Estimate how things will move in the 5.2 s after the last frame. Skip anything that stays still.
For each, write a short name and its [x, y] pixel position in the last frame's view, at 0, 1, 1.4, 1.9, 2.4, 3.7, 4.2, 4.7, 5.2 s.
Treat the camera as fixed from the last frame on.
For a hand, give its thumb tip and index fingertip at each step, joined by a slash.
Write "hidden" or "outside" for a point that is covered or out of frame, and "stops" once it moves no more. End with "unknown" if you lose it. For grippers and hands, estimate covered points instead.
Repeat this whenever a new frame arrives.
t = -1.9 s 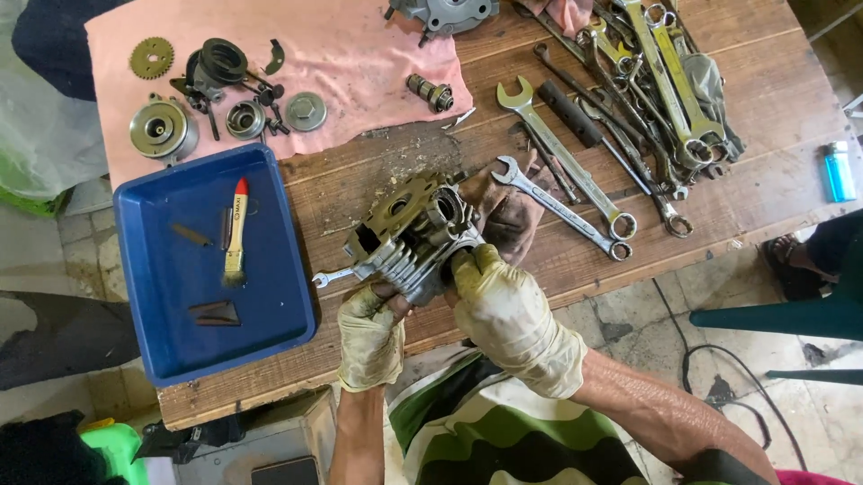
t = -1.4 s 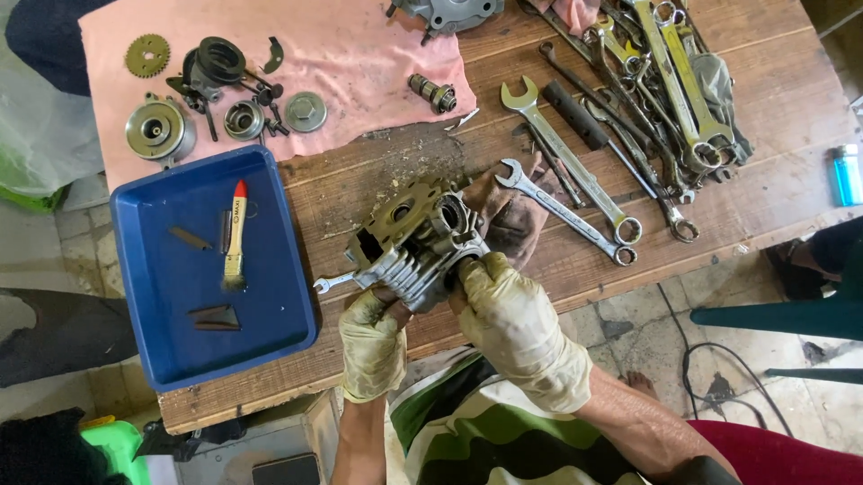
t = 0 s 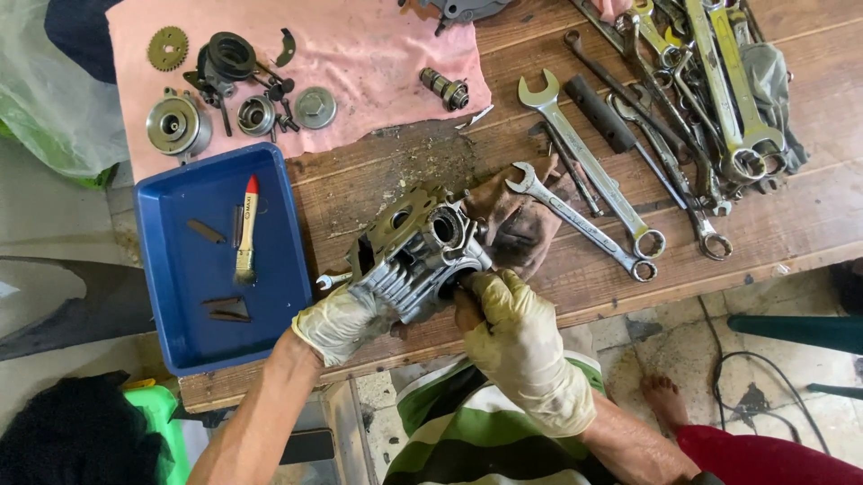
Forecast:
left hand: [379, 279]/[385, 273] [405, 311]/[400, 313] [411, 300]/[381, 324] [400, 309]/[395, 317] [401, 292]/[386, 319] [399, 319]/[387, 290] [390, 320]/[388, 298] [380, 325]/[381, 304] [397, 328]/[397, 303]
right hand: [464, 300]/[463, 282] [461, 306]/[462, 294] [456, 311]/[464, 297] [450, 308]/[461, 286] [458, 304]/[460, 289] [448, 300]/[454, 289] [443, 298]/[451, 298] [442, 294]/[456, 284] [415, 297]/[438, 273]

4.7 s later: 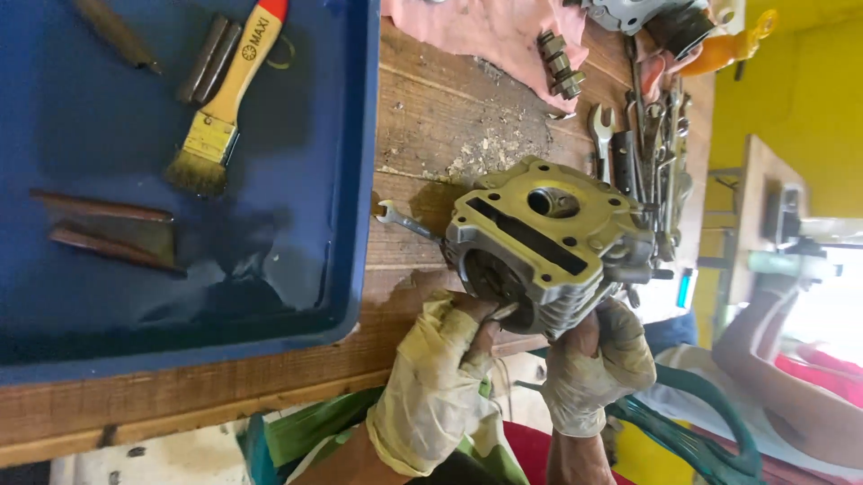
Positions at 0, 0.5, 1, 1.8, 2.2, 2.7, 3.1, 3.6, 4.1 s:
finned metal cylinder head: [546, 247] [543, 243] [548, 242] [526, 248] [536, 253] [539, 253] [531, 251] [548, 255] [544, 254]
left hand: [491, 328]/[498, 299] [498, 334]/[503, 301] [515, 327]/[526, 301] [427, 310]/[436, 298] [444, 311]/[454, 306] [440, 308]/[442, 307] [442, 310]/[443, 324] [453, 313]/[454, 302] [461, 316]/[452, 323]
right hand: [583, 306]/[593, 297] [579, 306]/[592, 281] [596, 300]/[590, 294] [618, 314]/[641, 303] [614, 314]/[641, 301] [646, 318]/[662, 309] [629, 323]/[627, 323] [655, 321]/[653, 327] [646, 325]/[651, 325]

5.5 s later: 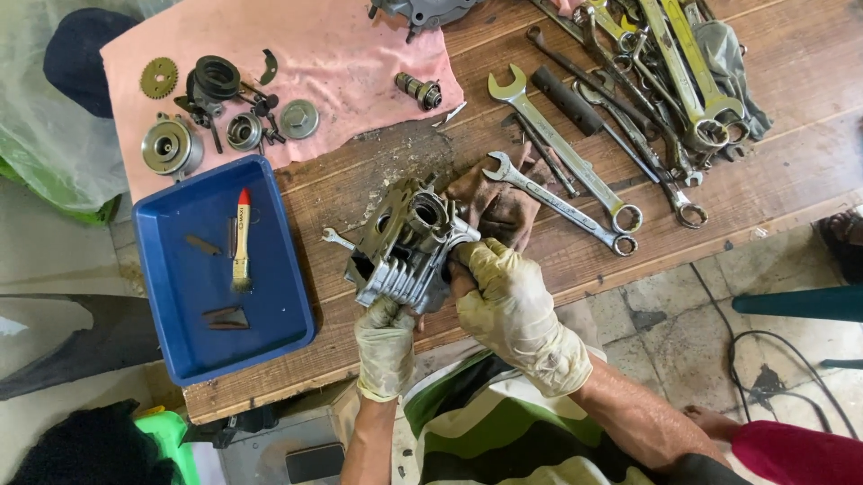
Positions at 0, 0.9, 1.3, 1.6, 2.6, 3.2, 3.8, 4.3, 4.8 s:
left hand: [417, 307]/[417, 315] [414, 305]/[413, 305] [403, 298]/[400, 292] [399, 306]/[398, 300] [422, 314]/[420, 299] [400, 311]/[406, 308] [403, 317]/[408, 315] [396, 320]/[400, 319] [394, 321]/[397, 321]
right hand: [452, 266]/[449, 262] [454, 280]/[445, 257] [458, 269]/[449, 262] [455, 271]/[448, 264] [451, 266]/[450, 259] [454, 272]/[448, 262] [479, 291]/[460, 261] [450, 299]/[446, 264] [453, 282]/[449, 266]

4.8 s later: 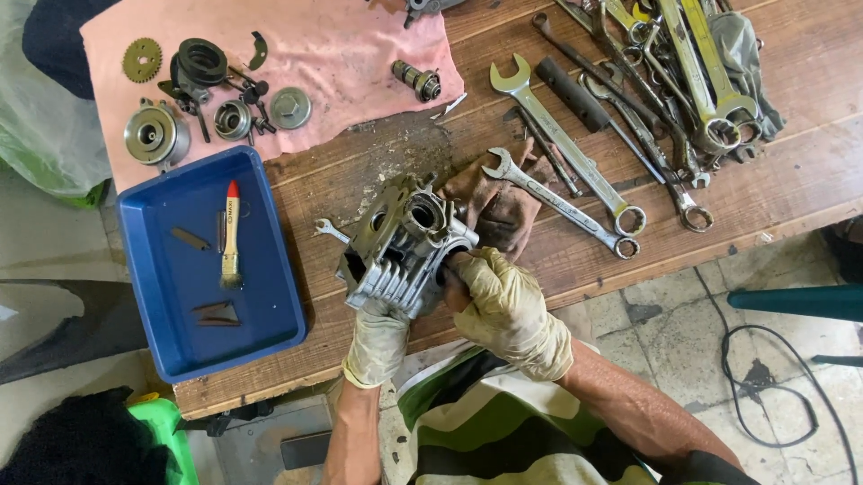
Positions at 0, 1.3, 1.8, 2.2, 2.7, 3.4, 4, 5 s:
finned metal cylinder head: [405, 249] [404, 248] [404, 248] [402, 248] [402, 249] [408, 246] [427, 252] [423, 264]
left hand: [392, 316]/[396, 315] [394, 316]/[394, 317] [390, 316]/[388, 317] [392, 314]/[389, 315] [404, 293]/[399, 295] [419, 284]/[413, 288] [452, 293]/[458, 295] [417, 321]/[421, 299]
right hand: [456, 287]/[452, 270] [468, 284]/[462, 282] [471, 303]/[460, 275] [466, 292]/[458, 275] [459, 275]/[456, 264] [461, 276]/[462, 268] [487, 246]/[479, 238] [507, 196]/[491, 191]

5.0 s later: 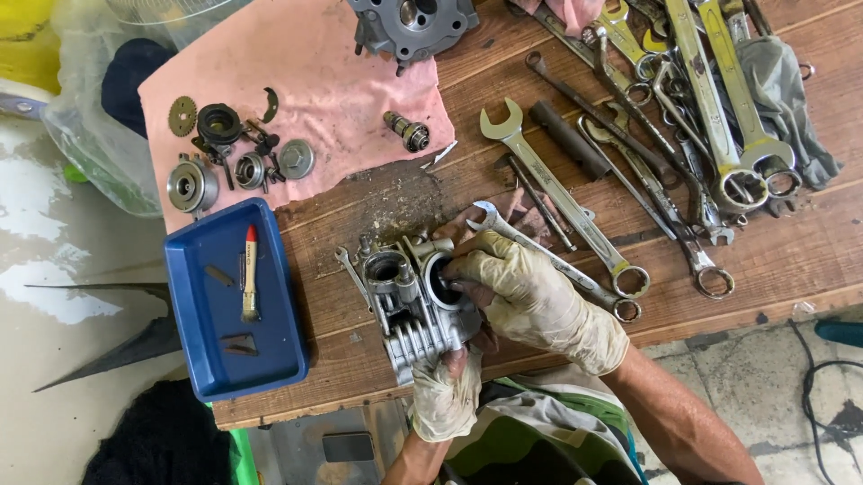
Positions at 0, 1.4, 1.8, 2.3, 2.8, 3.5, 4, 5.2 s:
thin dark metal rod: [539, 202] [539, 202] [539, 202] [539, 202] [539, 202] [537, 191] [506, 327] [509, 318]
left hand: [432, 348]/[435, 326] [474, 297]/[501, 205] [474, 288]/[487, 217] [468, 265]/[472, 224] [427, 259]/[439, 240] [410, 265]/[425, 242] [400, 251]/[409, 232] [422, 251]/[428, 237]
right hand: [461, 277]/[443, 273] [454, 277]/[461, 268] [462, 271]/[466, 264] [531, 300]/[542, 289] [619, 304]/[618, 290] [564, 269]/[581, 245] [571, 367]/[577, 356] [562, 354]/[555, 334]

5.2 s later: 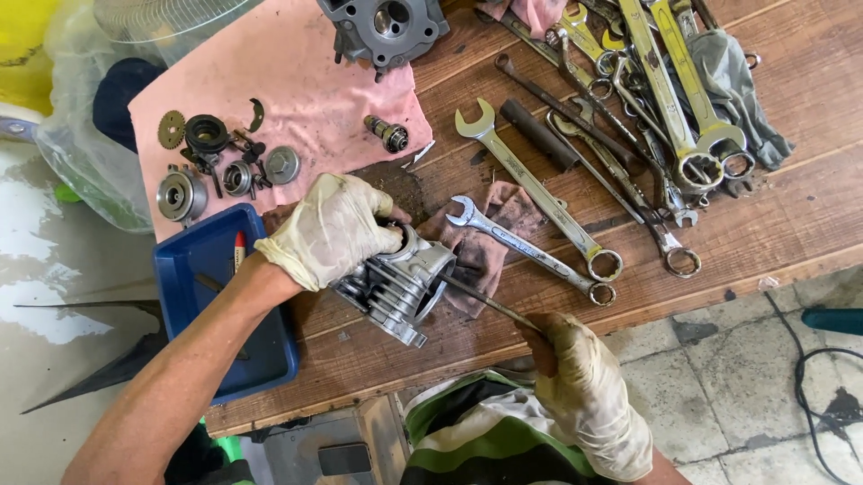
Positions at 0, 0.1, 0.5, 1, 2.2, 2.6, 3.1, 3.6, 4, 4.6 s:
thin dark metal rod: [491, 303] [494, 303] [498, 304] [508, 308] stops
left hand: [401, 238]/[408, 226] [405, 236]/[412, 225] [416, 231]/[422, 224] stops
right hand: [540, 333]/[533, 313] [540, 335]/[538, 317] [541, 336]/[541, 356] [539, 338]/[554, 325] [540, 344]/[566, 330] [551, 339]/[541, 363] [545, 345]/[542, 361] [546, 345]/[537, 361] [540, 341]/[537, 340] [552, 339]/[536, 351]

